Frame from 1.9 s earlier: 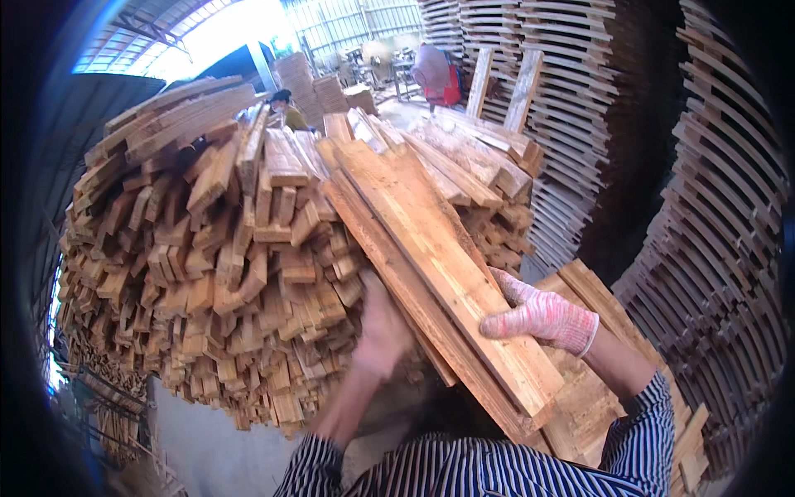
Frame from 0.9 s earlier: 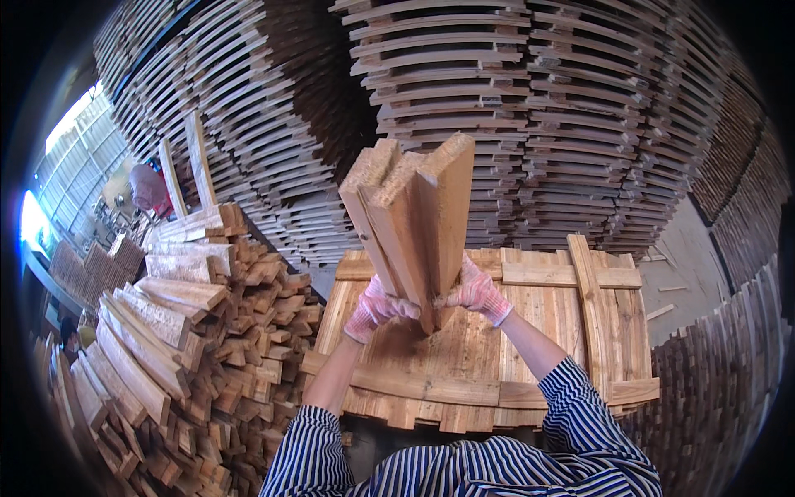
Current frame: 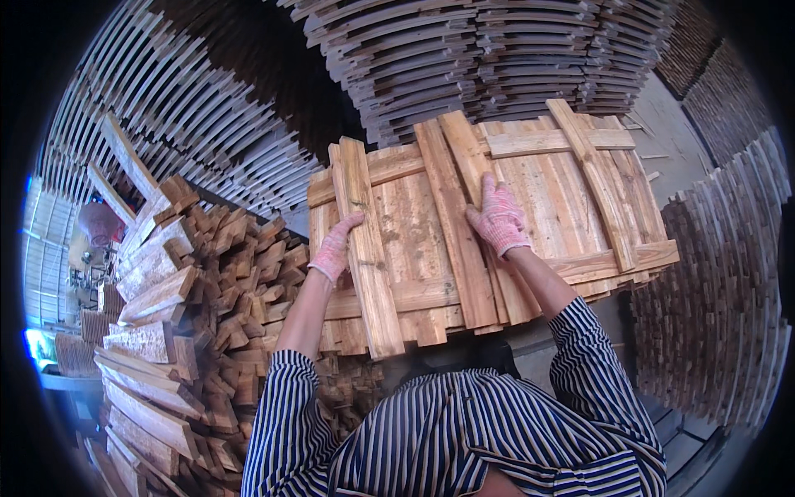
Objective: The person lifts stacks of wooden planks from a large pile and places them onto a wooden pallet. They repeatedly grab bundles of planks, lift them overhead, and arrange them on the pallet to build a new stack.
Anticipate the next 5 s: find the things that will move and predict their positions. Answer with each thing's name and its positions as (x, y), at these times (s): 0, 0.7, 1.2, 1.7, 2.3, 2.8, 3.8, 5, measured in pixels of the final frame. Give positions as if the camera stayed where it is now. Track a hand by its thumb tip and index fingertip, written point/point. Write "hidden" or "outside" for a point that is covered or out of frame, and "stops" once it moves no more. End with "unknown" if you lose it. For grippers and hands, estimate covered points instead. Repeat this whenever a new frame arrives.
bundle of wooden planks: (365, 242) (346, 260) (351, 252) (347, 257) (369, 245) (356, 248) (355, 236) (355, 236)
wooden plank: (595, 184) (595, 184) (595, 184) (595, 184) (595, 184) (467, 215) hidden hidden
wooden plank: (455, 224) (455, 224) (465, 212) (411, 244) (411, 244) (411, 244) hidden hidden
wooden plank: (491, 214) (490, 216) (490, 216) (484, 217) (434, 240) (434, 240) hidden hidden
bundle of wooden planks: hidden hidden hidden hidden hidden (160, 279) (160, 279) (279, 301)
left hand: (366, 217)/(361, 218) (332, 244)/(307, 237) (337, 235)/(317, 222) (329, 238)/(312, 224) (323, 240)/(312, 223) (325, 235)/(314, 221) (290, 267)/(278, 255) (238, 370)/(229, 321)
right hand: (472, 208)/(494, 178) (375, 235)/(387, 207) (451, 202)/(464, 184) (458, 204)/(475, 172) (544, 176)/(563, 150) (460, 223)/(476, 194) (195, 328)/(169, 272) (382, 345)/(330, 268)

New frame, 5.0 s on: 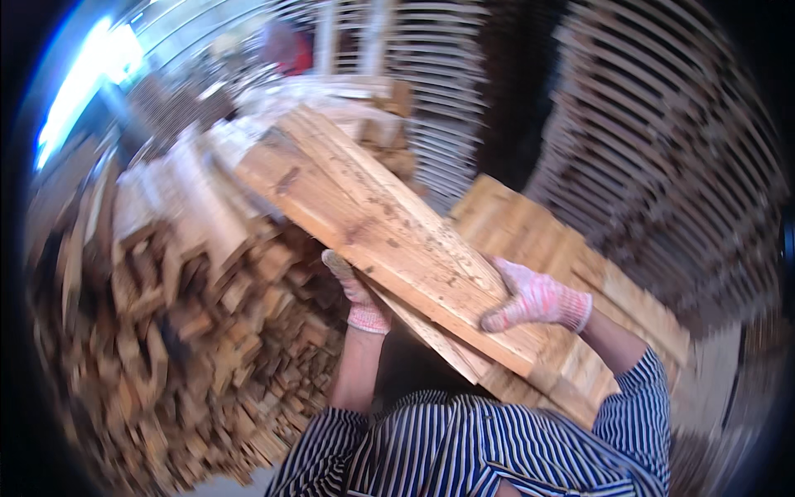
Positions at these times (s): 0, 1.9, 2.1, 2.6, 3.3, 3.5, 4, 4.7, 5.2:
bundle of wooden planks: (397, 242) (554, 306) (549, 309) (562, 322) (562, 322) (562, 322) hidden hidden hidden
wooden plank: hidden (621, 366) (621, 366) (627, 354) (613, 346) (608, 338) hidden hidden hidden
bundle of wooden planks: hidden hidden hidden hidden (314, 140) (314, 140) (278, 141) (373, 191) (648, 237)
left hand: (327, 254)/(355, 217) (558, 262)/(560, 287) (549, 259)/(558, 290) (520, 247)/(504, 219) (428, 241)/(407, 244) (442, 242)/(419, 241) (426, 237)/(427, 228) (339, 202)/(387, 161) (622, 266)/(625, 228)
right hand: (484, 335)/(475, 260) (557, 305)/(581, 303) (563, 324)/(581, 322) (605, 360)/(633, 353) (607, 350)/(623, 345) (592, 335)/(611, 326) (330, 189)/(327, 143) (515, 256)/(512, 248) (585, 288)/(639, 243)

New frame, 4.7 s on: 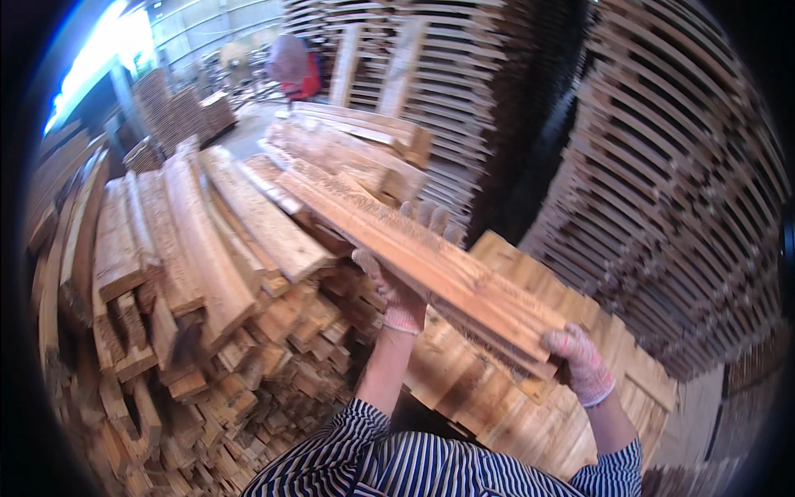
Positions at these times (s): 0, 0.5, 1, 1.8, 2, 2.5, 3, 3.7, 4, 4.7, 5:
bundle of wooden planks: (416, 267) (663, 320) (620, 402) (621, 413) (643, 392) (615, 409) hidden hidden hidden hidden hidden
bundle of wooden planks: (348, 159) (348, 159) (348, 159) (348, 159) (348, 159) (348, 159) (348, 159) (319, 175) (390, 240) (606, 243) (619, 283)
left hand: (360, 261)/(413, 219) (632, 342)/(637, 303) (631, 347)/(624, 364) (630, 364)/(622, 383) (643, 390)/(633, 392) (600, 434)/(616, 403) (402, 270)/(379, 255) (356, 204)/(371, 213) (452, 333)/(450, 296) (586, 308)/(586, 273) (613, 316)/(607, 289)
right hand: (542, 337)/(532, 322) (595, 359)/(647, 315) (627, 413)/(639, 405) (618, 412)/(626, 407) (625, 410)/(636, 400) (619, 402)/(638, 394) (417, 207)/(431, 157) (346, 180)/(371, 175) (464, 268)/(453, 283) (582, 347)/(610, 298) (575, 362)/(611, 326)

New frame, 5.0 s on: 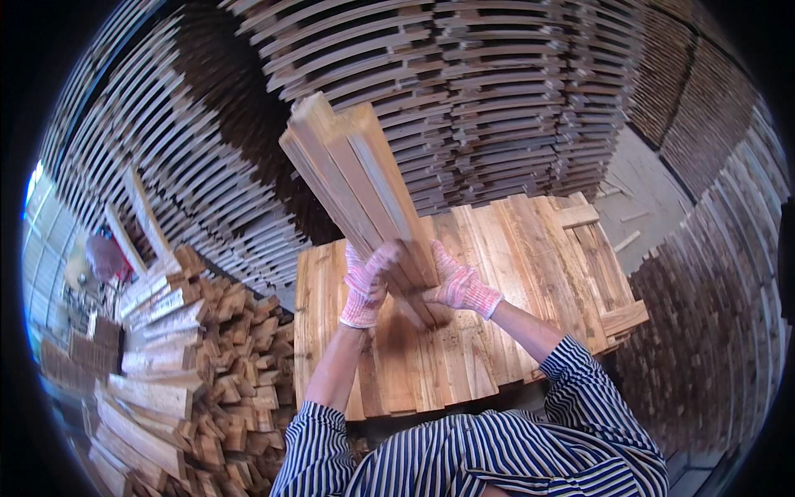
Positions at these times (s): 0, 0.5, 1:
bundle of wooden planks: (370, 211) (507, 291) (558, 273)
left hand: (385, 244)/(376, 221) (490, 243)/(499, 248) (544, 232)/(555, 246)
right hand: (411, 299)/(426, 235) (574, 268)/(584, 249) (563, 265)/(572, 244)

